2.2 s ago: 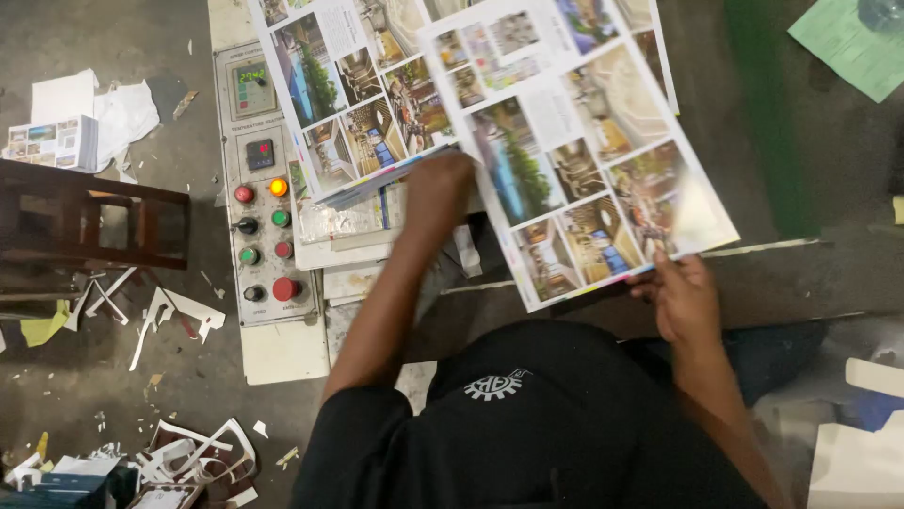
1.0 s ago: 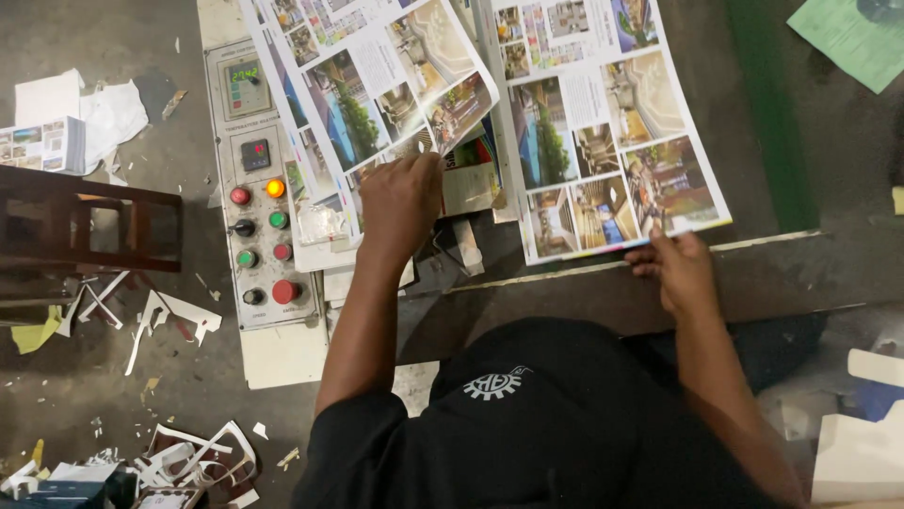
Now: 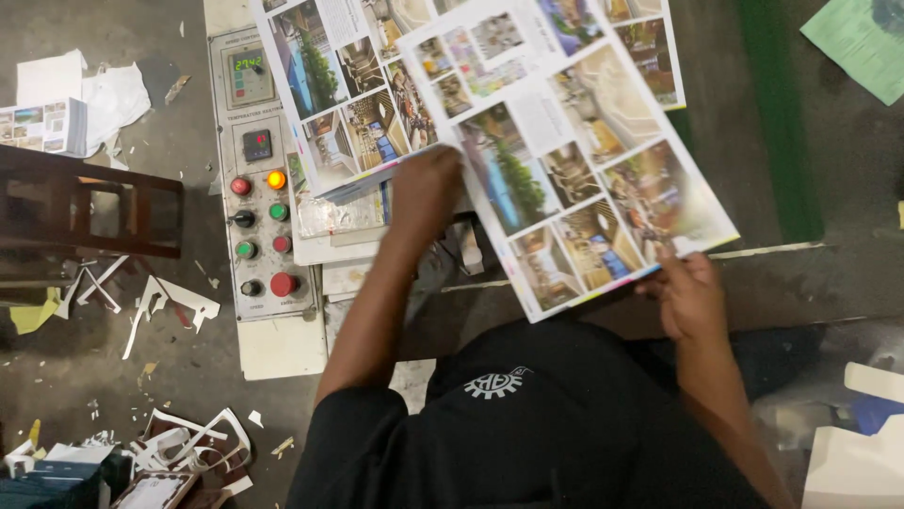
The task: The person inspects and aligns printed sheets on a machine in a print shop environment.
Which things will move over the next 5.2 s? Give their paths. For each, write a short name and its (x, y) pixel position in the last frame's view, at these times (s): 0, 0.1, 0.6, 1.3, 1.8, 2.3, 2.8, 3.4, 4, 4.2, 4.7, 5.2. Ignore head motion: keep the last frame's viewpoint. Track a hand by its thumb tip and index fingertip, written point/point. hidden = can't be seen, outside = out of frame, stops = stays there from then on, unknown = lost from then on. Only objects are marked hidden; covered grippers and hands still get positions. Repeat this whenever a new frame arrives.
printed brochure sheet: (562, 147) (590, 145) (641, 162) (604, 88) (614, 39) (614, 39) (614, 39) hidden hidden hidden hidden hidden
printed brochure sheet: (346, 59) (346, 59) (377, 59) (307, 99) (436, 149) (604, 171) (648, 195) (674, 114) outside outside hidden hidden
printed brochure sheet: hidden hidden hidden hidden (313, 74) (313, 74) (365, 78) (479, 97) (580, 76) (613, 81) (639, 108) (574, 76)
left hand: (461, 173)/(460, 172) (437, 159)/(426, 143) (400, 149)/(388, 154) (403, 144)/(395, 155) (544, 260)/(538, 253) (457, 164)/(436, 127) (418, 152)/(401, 154) (444, 174)/(442, 172) (651, 376)/(709, 378) (569, 292)/(627, 307) (502, 177)/(523, 195) (443, 174)/(451, 195)
right hand: (665, 248)/(662, 252) (685, 256)/(681, 259) (714, 287)/(709, 282) (672, 233)/(663, 226) (575, 223)/(564, 225) (689, 290)/(689, 278) (737, 288)/(732, 283) (695, 204)/(688, 211) (650, 204)/(647, 206) (698, 218)/(695, 215) (733, 252)/(736, 244) (678, 218)/(678, 220)

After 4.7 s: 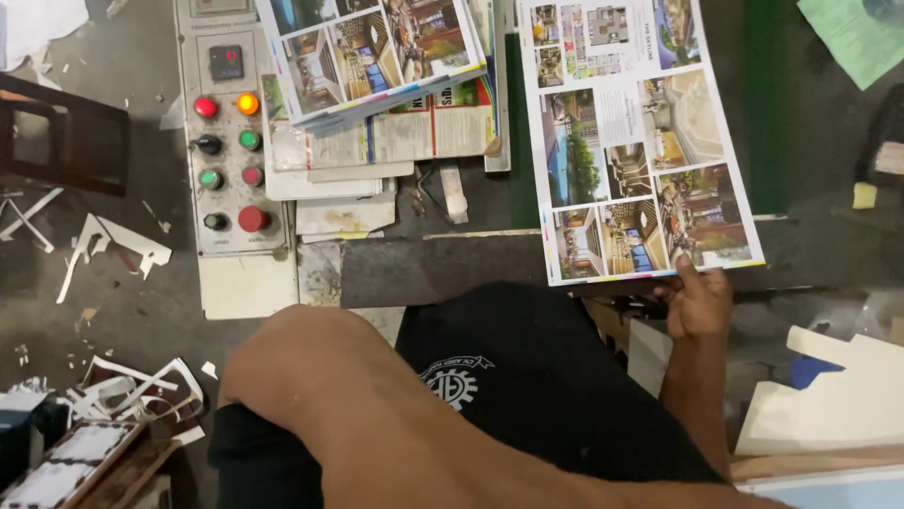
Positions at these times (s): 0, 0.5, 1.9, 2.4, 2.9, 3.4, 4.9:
printed brochure sheet: (633, 124) (576, 88) outside outside outside hidden hidden
printed brochure sheet: (370, 28) (370, 28) outside outside (613, 58) (601, 23) outside
printed brochure sheet: hidden hidden hidden outside outside outside (608, 16)
left hand: (493, 219)/(512, 234) (422, 201)/(427, 218) (383, 88)/(360, 73) (483, 141)/(485, 129) (400, 96)/(376, 33) (362, 47)/(360, 55) (486, 152)/(491, 115)
right hand: (683, 258)/(687, 250) (639, 220)/(639, 221) (604, 130)/(598, 116) (513, 151)/(498, 145) (649, 176)/(646, 171) (621, 138)/(615, 132) (601, 156)/(595, 148)

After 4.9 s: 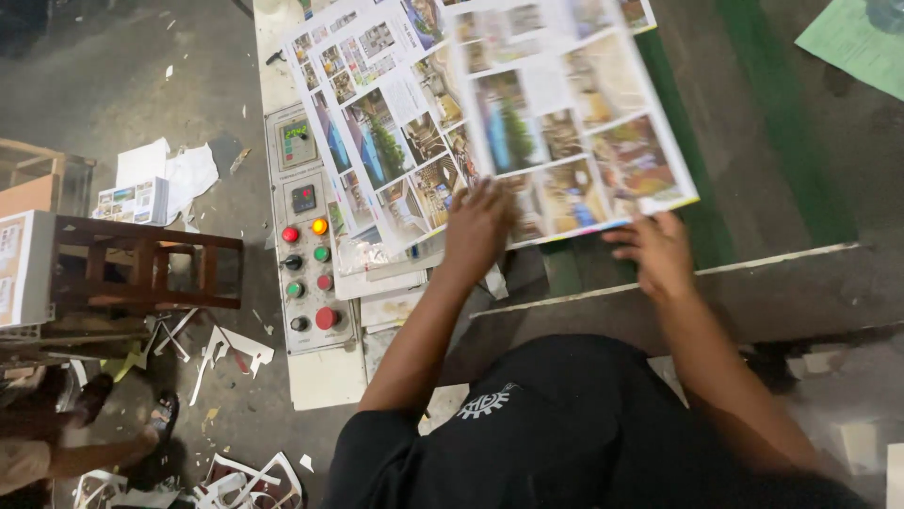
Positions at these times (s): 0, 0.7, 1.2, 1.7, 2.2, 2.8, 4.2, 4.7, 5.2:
printed brochure sheet: (565, 106) (599, 106) (598, 35) (598, 35) (598, 35) hidden hidden hidden hidden
printed brochure sheet: (407, 120) (397, 125) (474, 136) (576, 157) (637, 173) (607, 113) (566, 50) hidden hidden
printed brochure sheet: hidden hidden (352, 105) (352, 105) (400, 104) (374, 95) (650, 180) (623, 139) (633, 77)
printed brochure sheet: hidden hidden hidden hidden hidden hidden (383, 91) (409, 115) (496, 149)
left hand: (517, 224)/(516, 194) (446, 205)/(442, 201) (539, 238)/(539, 218) (460, 206)/(440, 179) (429, 195)/(422, 189) (416, 181)/(413, 190) (408, 154)/(410, 154) (465, 190)/(461, 190) (575, 256)/(572, 243)
right hand: (635, 211)/(629, 205) (671, 197)/(665, 202) (572, 234)/(562, 224) (675, 244)/(668, 239) (712, 281)/(710, 272) (673, 219)/(671, 217) (733, 293)/(725, 288) (690, 245)/(685, 245) (610, 262)/(597, 252)

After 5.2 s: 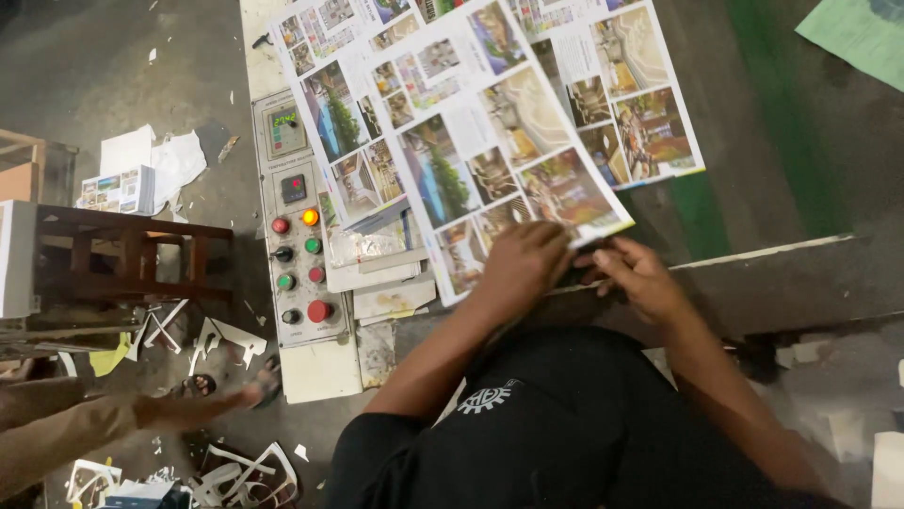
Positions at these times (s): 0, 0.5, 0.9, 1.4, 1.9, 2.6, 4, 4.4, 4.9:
printed brochure sheet: (487, 144) (565, 163) (640, 166) (633, 160) (595, 101) (595, 101) hidden hidden hidden
printed brochure sheet: (342, 106) (342, 106) (388, 96) (392, 92) (399, 121) (534, 156) (608, 105) (535, 7) (535, 7)
printed brochure sheet: hidden hidden hidden hidden (301, 117) (301, 117) (392, 106) (467, 147) (573, 155)
left hand: (569, 250)/(566, 237) (455, 184)/(456, 175) (431, 183)/(418, 183) (426, 176)/(423, 179) (464, 210)/(462, 200) (477, 181)/(479, 183) (456, 187)/(454, 179) (566, 242)/(561, 233) (447, 168)/(442, 152)
right hand: (604, 254)/(591, 245) (688, 256)/(680, 250) (745, 281)/(737, 279) (718, 280)/(710, 276) (687, 237)/(686, 223) (669, 238)/(662, 236) (693, 212)/(686, 212) (614, 242)/(603, 230) (700, 240)/(693, 237)

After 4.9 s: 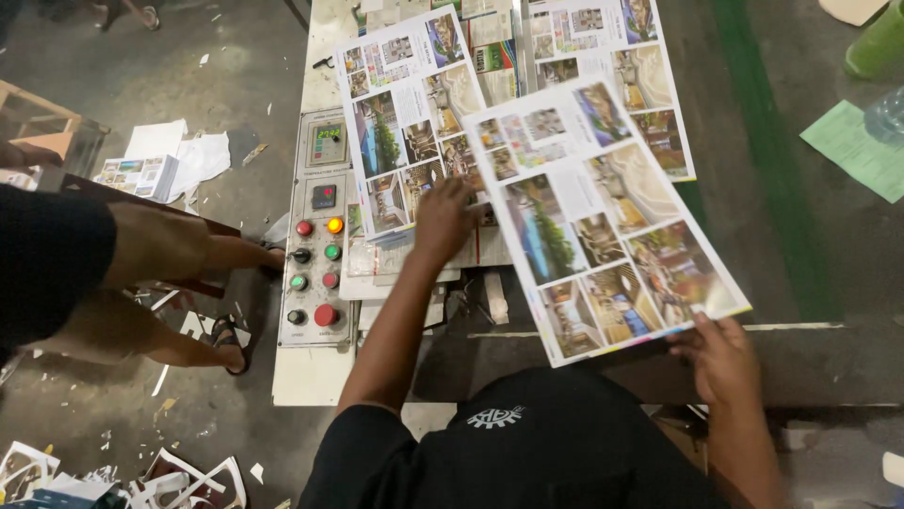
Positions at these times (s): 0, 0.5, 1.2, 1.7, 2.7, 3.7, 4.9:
printed brochure sheet: (599, 215) (661, 242) (636, 192) (615, 126) (615, 126) hidden hidden
printed brochure sheet: (417, 116) (438, 122) (463, 142) (519, 200) (673, 233) (644, 120) (644, 120)
printed brochure sheet: hidden hidden hidden (399, 116) (436, 123) (490, 160) (661, 234)
printed brochure sheet: hidden hidden hidden hidden hidden (384, 138) (438, 120)
left hand: (477, 209)/(474, 194) (462, 192)/(455, 195) (491, 224)/(484, 227) (591, 318)/(584, 304) (452, 190)/(448, 189) (525, 264)/(523, 255) (442, 193)/(442, 192)
right hand: (700, 316)/(693, 312) (743, 364)/(734, 360) (701, 304)/(695, 304) (613, 306)/(601, 301) (734, 373)/(728, 372) (661, 309)/(655, 297) (731, 373)/(723, 369)

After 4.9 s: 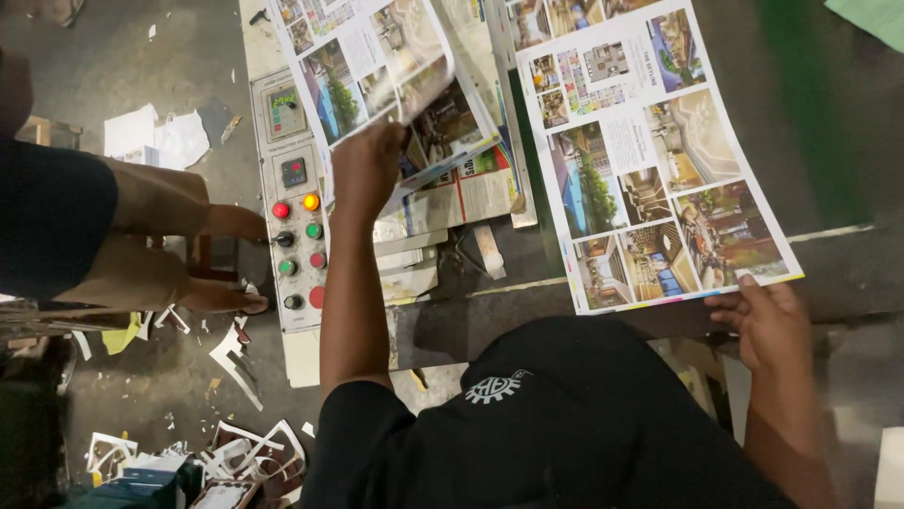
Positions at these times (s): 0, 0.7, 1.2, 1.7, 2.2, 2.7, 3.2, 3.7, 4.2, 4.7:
printed brochure sheet: (650, 156) (616, 95) (566, 18) (566, 18) (566, 18) hidden hidden hidden hidden hidden
printed brochure sheet: (367, 59) (403, 98) (488, 130) (636, 143) (652, 153) (619, 104) (625, 45) stops
printed brochure sheet: hidden hidden (329, 73) (329, 73) (359, 62) (384, 94) (464, 125) (570, 133) (655, 147) (629, 133)
printed brochure sheet: hidden hidden hidden hidden hidden hidden (332, 78) (332, 78) (368, 66) (356, 60)
left hand: (402, 142)/(403, 140) (464, 190)/(463, 182) (585, 257)/(577, 238) (435, 170)/(422, 143) (397, 133)/(399, 138) (451, 175)/(447, 175) (548, 241)/(544, 232) (468, 173)/(460, 163) (432, 167)/(418, 147) (392, 129)/(393, 132)
right hand: (747, 279)/(739, 275) (704, 230)/(698, 221) (614, 228)/(602, 226) (737, 251)/(732, 249) (742, 277)/(735, 271) (696, 216)/(688, 219) (610, 240)/(598, 226) (685, 233)/(678, 233) (746, 268)/(740, 269) (705, 251)/(699, 247)

